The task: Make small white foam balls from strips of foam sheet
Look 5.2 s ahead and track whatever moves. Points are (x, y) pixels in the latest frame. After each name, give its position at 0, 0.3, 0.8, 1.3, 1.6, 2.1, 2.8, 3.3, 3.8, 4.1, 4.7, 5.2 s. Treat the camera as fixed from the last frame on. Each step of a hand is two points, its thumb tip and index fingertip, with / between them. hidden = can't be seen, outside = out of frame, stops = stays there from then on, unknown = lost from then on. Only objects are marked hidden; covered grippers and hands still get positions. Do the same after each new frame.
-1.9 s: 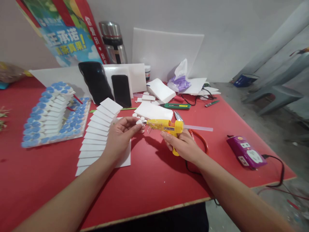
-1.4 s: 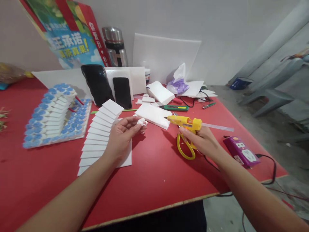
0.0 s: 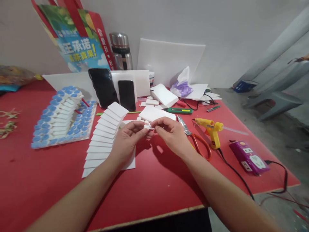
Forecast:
right hand: (156, 126)/(151, 126) (155, 130)/(152, 128) (153, 130)/(151, 129) (155, 132)/(150, 131) (155, 130)/(152, 129) (156, 131)/(150, 131) (155, 131)/(154, 127) (155, 131)/(153, 128) (154, 133)/(151, 128) (156, 133)/(151, 128) (156, 125)/(159, 120) (157, 121)/(159, 129)

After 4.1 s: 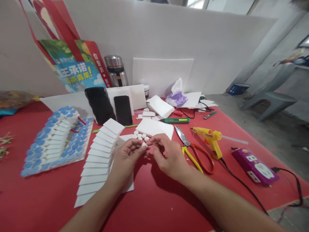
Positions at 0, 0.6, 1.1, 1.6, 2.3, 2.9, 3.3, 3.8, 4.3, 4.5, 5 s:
small white foam ball: (144, 145) (146, 144) (146, 144) (147, 145) (147, 146) (146, 145) (146, 146) (146, 149) (149, 155) (151, 159) (151, 157)
left hand: (148, 145)/(143, 144) (149, 146)/(144, 142) (149, 145)/(147, 141) (150, 147)/(146, 144) (149, 145)/(147, 146) (148, 147)/(146, 140) (148, 147)/(145, 135) (149, 150)/(147, 133) (149, 155)/(154, 141) (152, 159)/(156, 144) (152, 159)/(156, 143)
right hand: (155, 148)/(150, 144) (154, 140)/(157, 134) (155, 135)/(157, 144) (155, 142)/(149, 143) (155, 145)/(149, 142) (149, 148)/(150, 144) (150, 148)/(145, 146) (150, 152)/(142, 150) (149, 142)/(153, 139) (150, 143)/(154, 145) (153, 137)/(157, 146)

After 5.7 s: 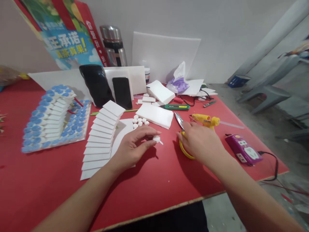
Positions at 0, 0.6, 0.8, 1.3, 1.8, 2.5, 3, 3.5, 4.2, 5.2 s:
small white foam ball: (156, 139) (151, 132) (149, 130) (151, 130) (152, 132) stops
scissors with yellow and red handles: (185, 132) (187, 135) (192, 137) (181, 148) (167, 146) (166, 146) (171, 147) (176, 146) (171, 148) (179, 146)
left hand: (156, 141)/(160, 135) (153, 136)/(151, 129) (151, 133)/(149, 127) (153, 133)/(150, 127) (155, 135)/(150, 129) (154, 133)/(150, 130) (155, 136)/(151, 131) (154, 136)/(152, 130) (156, 137)/(155, 135) (155, 134)/(153, 129)
right hand: (180, 132)/(184, 133) (193, 146)/(191, 136) (192, 149)/(190, 132) (167, 158)/(177, 139) (157, 158)/(165, 140) (157, 152)/(164, 140) (163, 150)/(169, 142) (165, 158)/(172, 136) (162, 158)/(169, 139) (168, 155)/(175, 136)

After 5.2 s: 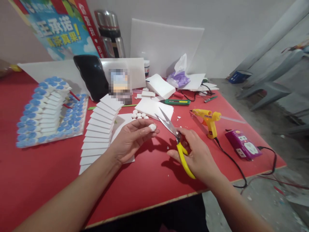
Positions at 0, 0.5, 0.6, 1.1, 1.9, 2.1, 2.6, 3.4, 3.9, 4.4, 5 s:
small white foam ball: (153, 128) (153, 128) (156, 128) (152, 127) (152, 126) (153, 127) (155, 129) (155, 129) (155, 130) (151, 126) (143, 127)
scissors with yellow and red handles: (179, 140) (176, 141) (174, 142) (170, 142) (187, 135) (186, 139) (172, 143) (172, 144) (191, 142) (191, 133) (194, 135)
left hand: (154, 129)/(152, 124) (153, 128)/(151, 124) (154, 129)/(150, 124) (154, 129)/(148, 125) (154, 128)/(150, 124) (155, 130)/(151, 124) (157, 132)/(152, 126) (156, 132)/(153, 127) (157, 132)/(153, 127) (153, 127)/(152, 123) (144, 126)/(144, 127)
right hand: (167, 150)/(175, 132) (165, 151)/(173, 130) (162, 154)/(171, 131) (160, 151)/(168, 130) (175, 140)/(178, 133) (173, 147)/(180, 131) (161, 154)/(170, 132) (163, 152)/(170, 134) (180, 146)/(181, 139) (190, 137)/(197, 139) (171, 108)/(173, 117)

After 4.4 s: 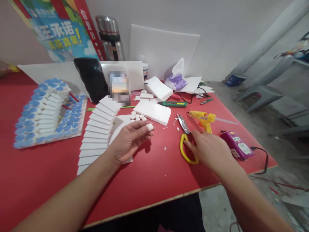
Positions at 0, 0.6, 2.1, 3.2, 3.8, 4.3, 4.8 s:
small white foam ball: (150, 127) (142, 128) (143, 127) stops
left hand: (151, 128)/(150, 124) (142, 127)/(143, 128) (141, 125)/(145, 126) (152, 131)/(150, 123) (147, 132)/(154, 125) (150, 136)/(158, 134) (144, 127)/(148, 123)
right hand: (187, 138)/(194, 140) (168, 110)/(171, 119) (162, 114)/(158, 114) (149, 126)/(149, 127) (166, 116)/(161, 112) (162, 120)/(162, 122) (166, 115)/(167, 117)

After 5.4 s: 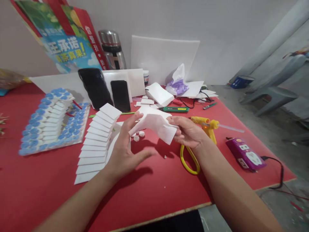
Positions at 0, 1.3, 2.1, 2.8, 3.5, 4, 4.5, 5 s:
thin white foam sheet: (154, 123) (157, 142) (152, 146) (154, 148) (158, 146) (155, 146) (156, 152) (158, 154)
left hand: (151, 149)/(140, 114) (139, 133)/(143, 130) (148, 136)/(146, 143) (149, 136)/(147, 142) (145, 139)/(150, 137) (143, 135)/(146, 133) (148, 140)/(150, 138) (149, 142)/(151, 139)
right hand: (167, 122)/(172, 125) (160, 129)/(156, 127) (160, 122)/(159, 126) (152, 136)/(148, 132) (160, 138)/(156, 135) (162, 132)/(167, 129) (161, 132)/(160, 124) (164, 125)/(160, 123)

